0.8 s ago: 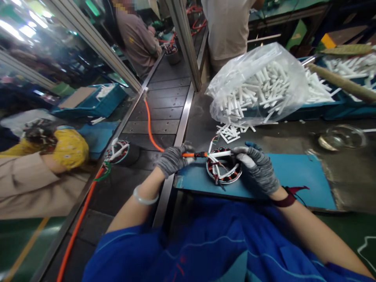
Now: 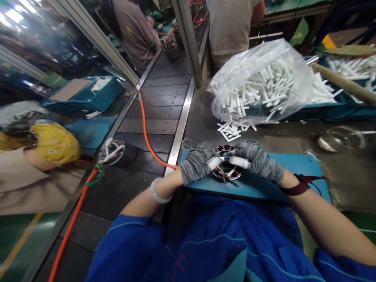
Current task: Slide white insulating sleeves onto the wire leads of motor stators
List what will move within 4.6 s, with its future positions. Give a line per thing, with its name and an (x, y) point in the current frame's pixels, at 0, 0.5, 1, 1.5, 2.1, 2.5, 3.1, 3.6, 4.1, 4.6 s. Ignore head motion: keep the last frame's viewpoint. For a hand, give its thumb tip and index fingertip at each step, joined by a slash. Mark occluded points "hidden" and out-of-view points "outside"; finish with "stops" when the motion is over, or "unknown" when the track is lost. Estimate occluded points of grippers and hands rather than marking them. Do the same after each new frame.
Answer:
motor stator with orange cable: (226, 164) (226, 164) (228, 164) (230, 164) (230, 163) (226, 162) (214, 158) stops
white insulating sleeve: hidden hidden hidden hidden hidden hidden hidden (247, 155) (238, 154) (229, 152)
left hand: (220, 158)/(219, 161) (220, 159)/(222, 160) (227, 160)/(220, 156) (236, 160)/(230, 158) (241, 160)/(229, 155) (216, 174)/(220, 152) (212, 175)/(214, 165) (213, 172)/(217, 162) (212, 173)/(219, 161) (213, 171)/(221, 161)
right hand: (229, 158)/(224, 158) (228, 163)/(221, 155) (232, 161)/(229, 154) (241, 157)/(236, 153) (244, 154)/(238, 153) (239, 163)/(239, 151) (233, 143)/(230, 142) (246, 156)/(244, 153) (238, 156)/(233, 150) (232, 144)/(225, 148)

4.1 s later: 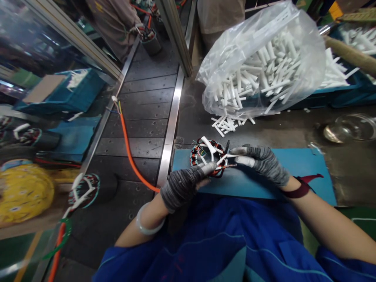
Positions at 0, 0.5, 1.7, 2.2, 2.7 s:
white insulating sleeve: (235, 156) (226, 154) (235, 153) stops
white insulating sleeve: hidden hidden (241, 163) (230, 168) (230, 166)
left hand: (208, 179)/(215, 165) (209, 174)/(217, 163) (219, 178)/(216, 166) (217, 177)/(218, 167) (213, 178)/(214, 156)
right hand: (236, 159)/(230, 151) (229, 146)/(221, 149) (246, 165)/(239, 161) (225, 163)/(228, 183) (251, 163)/(247, 168)

